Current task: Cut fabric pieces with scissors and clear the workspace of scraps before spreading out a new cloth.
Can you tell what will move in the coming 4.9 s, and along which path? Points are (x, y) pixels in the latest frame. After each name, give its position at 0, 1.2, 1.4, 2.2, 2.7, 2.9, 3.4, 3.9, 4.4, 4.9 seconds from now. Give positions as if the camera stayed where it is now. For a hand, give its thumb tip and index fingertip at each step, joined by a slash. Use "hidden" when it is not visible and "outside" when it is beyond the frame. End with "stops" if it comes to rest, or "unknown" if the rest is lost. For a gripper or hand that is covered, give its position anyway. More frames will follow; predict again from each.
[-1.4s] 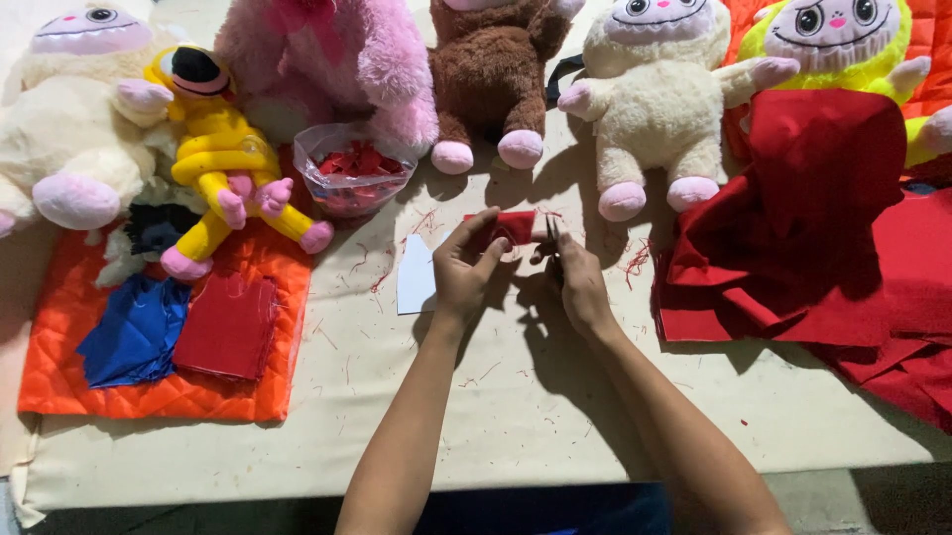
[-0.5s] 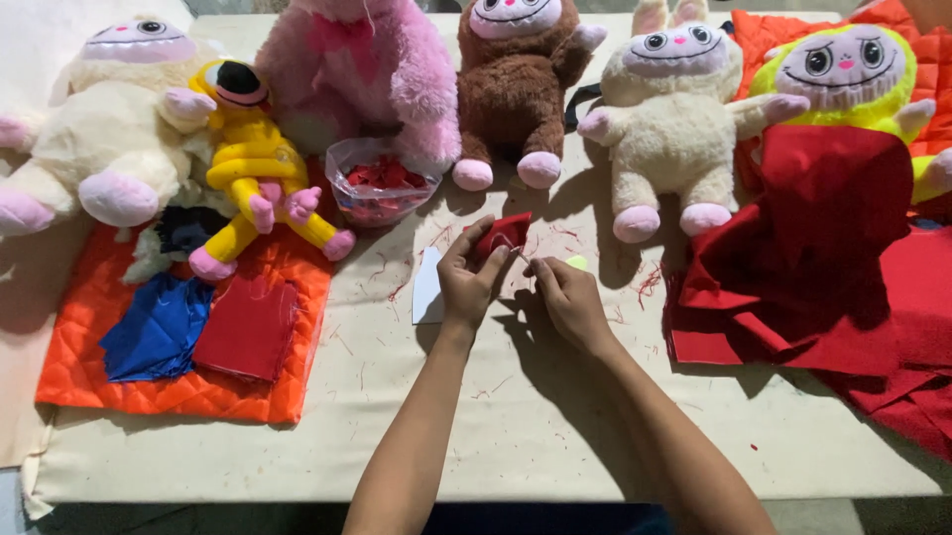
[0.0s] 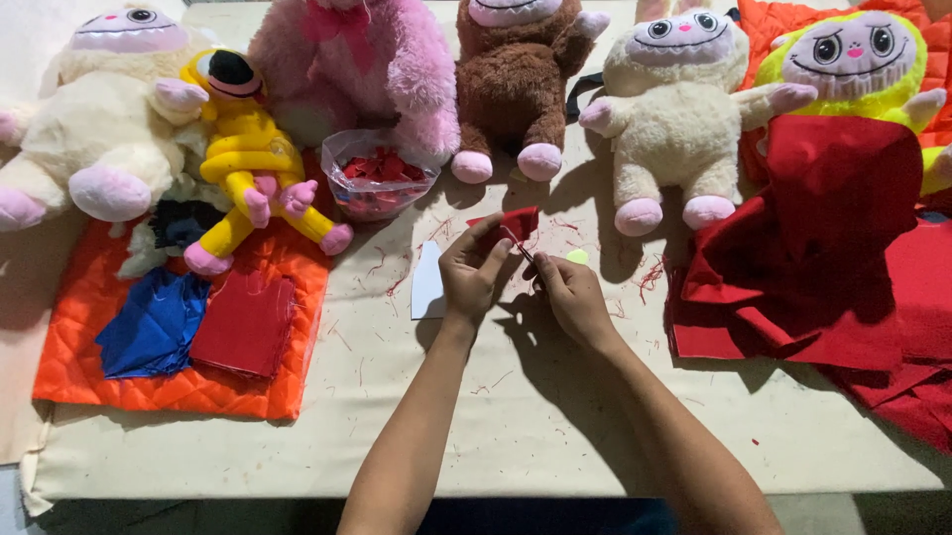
small red fabric piece: (510, 226) (524, 235) (521, 231) (530, 237) (534, 240) (536, 241) (541, 249) (536, 258) (535, 266) (538, 269)
left hand: (511, 241)/(498, 212) (526, 255)/(514, 219) (522, 252)/(509, 216) (529, 260)/(518, 221) (533, 265)/(523, 224) (533, 267)/(525, 225) (530, 274)/(526, 231) (524, 282)/(527, 240) (515, 293)/(524, 253) (509, 298)/(525, 260)
right hand: (539, 251)/(523, 278) (540, 249)/(531, 277) (541, 251)/(534, 278) (540, 248)/(534, 279) (540, 249)/(535, 281) (540, 249)/(536, 284) (545, 256)/(543, 290) (542, 260)/(541, 295) (528, 260)/(531, 292) (522, 275)/(514, 281)

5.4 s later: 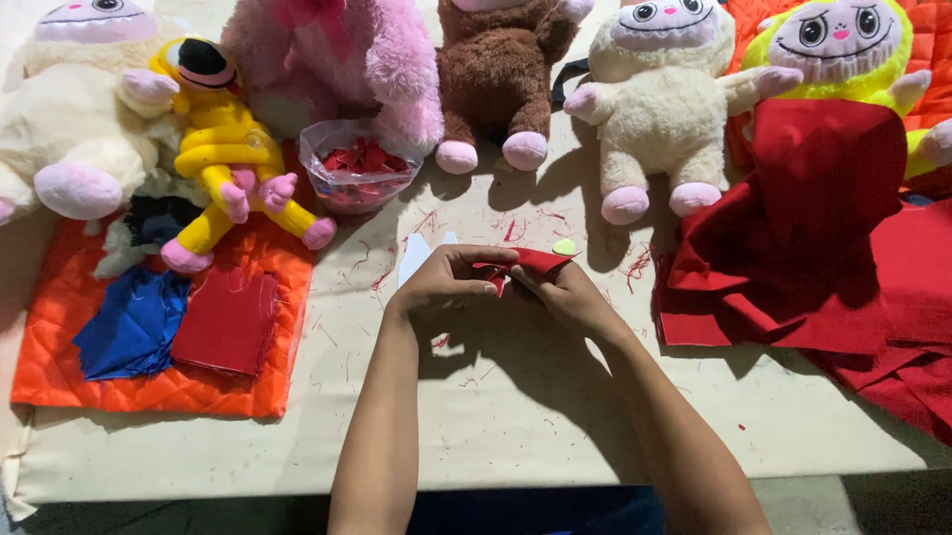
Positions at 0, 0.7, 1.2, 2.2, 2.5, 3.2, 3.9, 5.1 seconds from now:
thread snip scissors: hidden hidden (580, 230) (592, 222) (562, 246) (574, 235) (560, 252) (771, 210)
small red fabric piece: (530, 263) (514, 242) (540, 222) (551, 234) (534, 299) (521, 249) (517, 254) (714, 190)
left hand: (499, 293)/(514, 255) (489, 273)/(492, 223) (522, 294)/(527, 245) (470, 210)/(465, 190) (526, 279)/(523, 245) (514, 247)/(511, 238) (501, 240)/(510, 235) (672, 304)/(640, 278)
right hand: (508, 275)/(497, 262) (538, 248)/(533, 282) (540, 239)/(555, 253) (561, 229)/(569, 234) (529, 264)/(529, 264) (534, 243)/(538, 238) (535, 255)/(537, 252) (742, 199)/(736, 218)

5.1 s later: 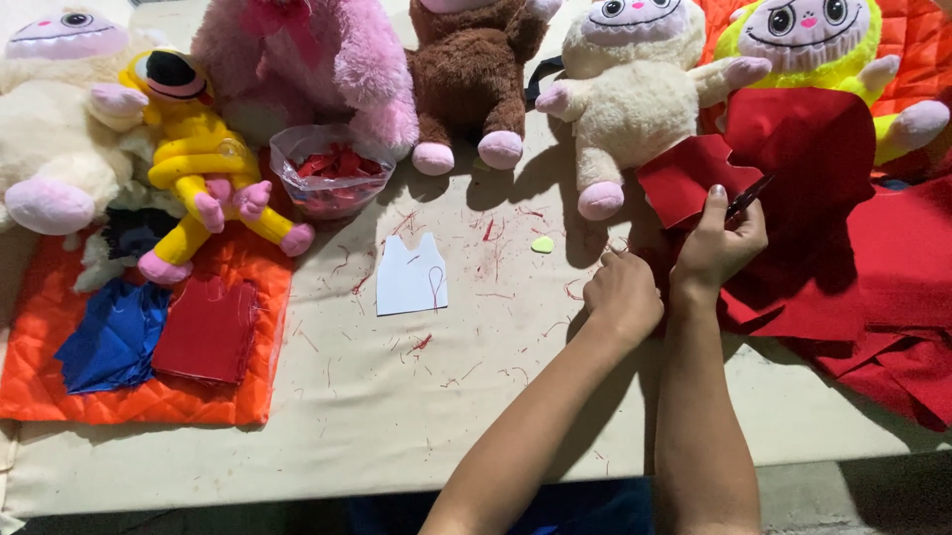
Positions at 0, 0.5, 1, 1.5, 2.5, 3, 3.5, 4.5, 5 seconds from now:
thread snip scissors: (747, 196) (749, 198) (756, 199) (756, 200) (760, 203) (752, 195) (552, 260) (539, 240) (538, 242)
small red fabric piece: (690, 178) (692, 180) (696, 179) (699, 180) (704, 183) (691, 178) (518, 278) hidden hidden
stack of red fabric cutouts: hidden hidden hidden hidden (671, 299) (551, 285) (510, 282) (490, 257) (492, 242)
left hand: (655, 293)/(624, 269) (661, 286)/(626, 253) (671, 280)/(657, 261) (658, 280)/(651, 269) (669, 286)/(642, 209) (533, 266)/(512, 197) (491, 271)/(474, 207) (476, 244)/(446, 193) (481, 237)/(473, 213)
right hand: (718, 186)/(713, 206) (720, 190)/(715, 209) (724, 189)/(719, 211) (724, 191)/(722, 209) (739, 194)/(731, 209) (727, 186)/(720, 197) (536, 271)/(532, 262) (515, 260)/(522, 231) (519, 268)/(511, 241)

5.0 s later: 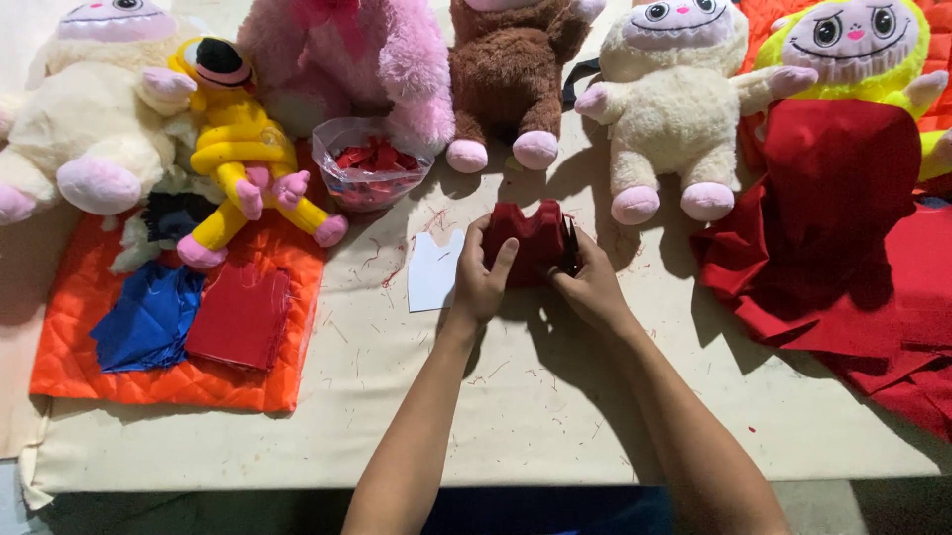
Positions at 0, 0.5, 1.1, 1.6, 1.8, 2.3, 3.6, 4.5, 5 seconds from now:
thread snip scissors: (571, 247) (575, 247) (577, 239) (593, 244) (581, 238) (579, 254) (607, 236) (593, 235) (588, 240)
stack of red fabric cutouts: (525, 245) (532, 247) (523, 242) (532, 268) (526, 257) (535, 284) (554, 266) (544, 256) (536, 259)
left hand: (515, 240)/(506, 215) (517, 247)/(510, 234) (519, 262)/(507, 219) (509, 261)/(514, 241) (506, 255)/(510, 245) (488, 230)/(501, 238) (477, 236)/(492, 215) (520, 253)/(519, 227) (517, 250)/(516, 226)
right hand: (550, 272)/(544, 244) (549, 271)/(544, 249) (542, 256)/(554, 251) (555, 252)/(555, 234) (547, 259)/(556, 257) (560, 282)/(569, 272) (576, 263)/(582, 254) (553, 252)/(555, 236) (552, 253)/(555, 247)

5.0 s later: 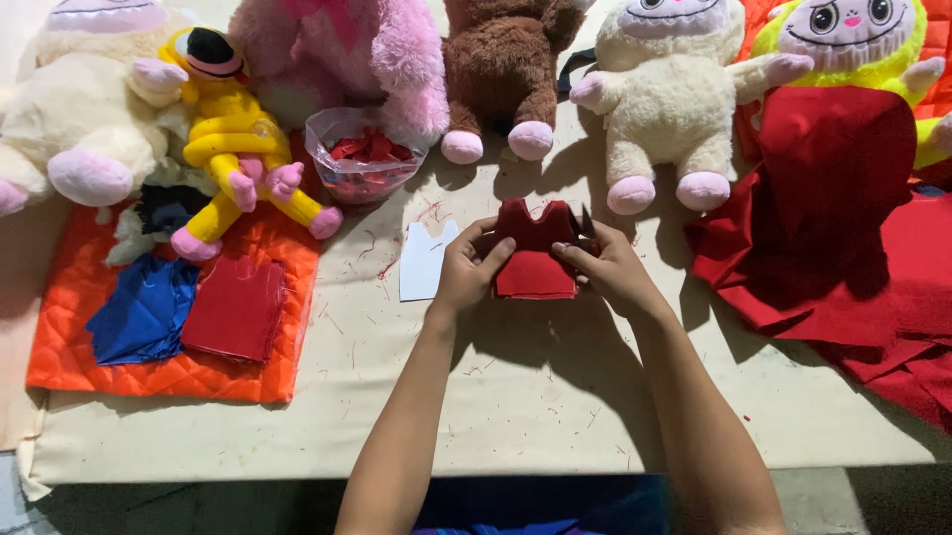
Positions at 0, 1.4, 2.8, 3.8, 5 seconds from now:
thread snip scissors: (586, 233) (251, 286) (274, 226) (590, 242) (588, 45)
stack of red fabric cutouts: (534, 253) (254, 297) (263, 303) stops
white paper template: (422, 262) (422, 262) (422, 262) (458, 242) (527, 77)
left hand: (515, 244)/(513, 220) (528, 234)/(537, 232) (521, 222)/(531, 218) (462, 256)/(425, 228) (501, 231)/(495, 215)
right hand: (550, 247)/(553, 241) (270, 293)/(286, 283) (338, 219)/(335, 209) (567, 244)/(570, 237) (563, 72)/(582, 49)

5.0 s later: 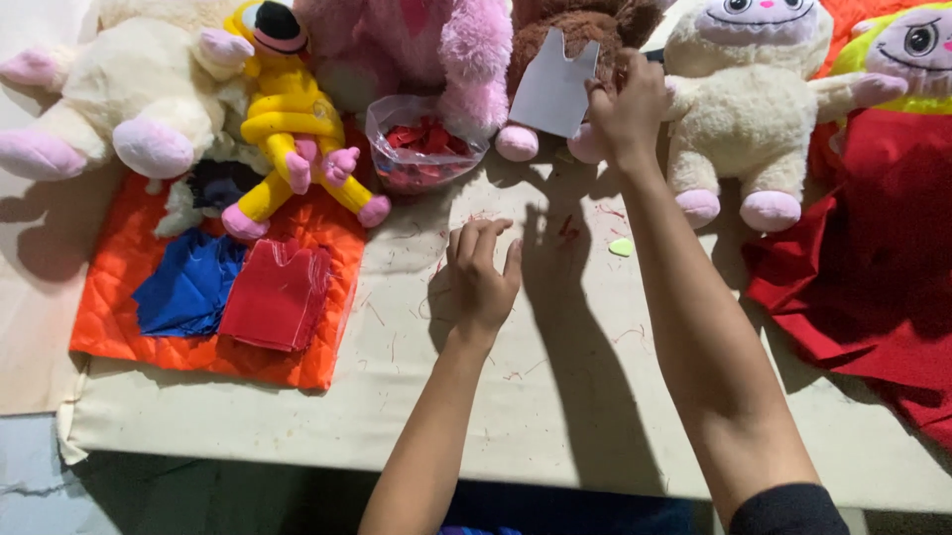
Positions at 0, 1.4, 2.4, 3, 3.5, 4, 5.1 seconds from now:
thread snip scissors: (622, 71) (652, 200) stops
yellow tailor's chalk: (620, 247) hidden (593, 246) (578, 169) stops
red thread scraps: (567, 230) (567, 230) (567, 230) (556, 249) (550, 247) (544, 245) (552, 261)
left hand: (514, 240)/(510, 224) (569, 282)/(558, 230) (547, 285)/(530, 246) (543, 211)/(527, 172) (556, 224)/(552, 179) (533, 222)/(502, 184) (543, 293)/(491, 255)
right hand: (592, 81)/(614, 58) (545, 264)/(548, 216) (589, 245)/(598, 234) (588, 224)/(582, 205) (577, 200)/(565, 176) (579, 250)/(569, 229) (584, 284)/(591, 245)

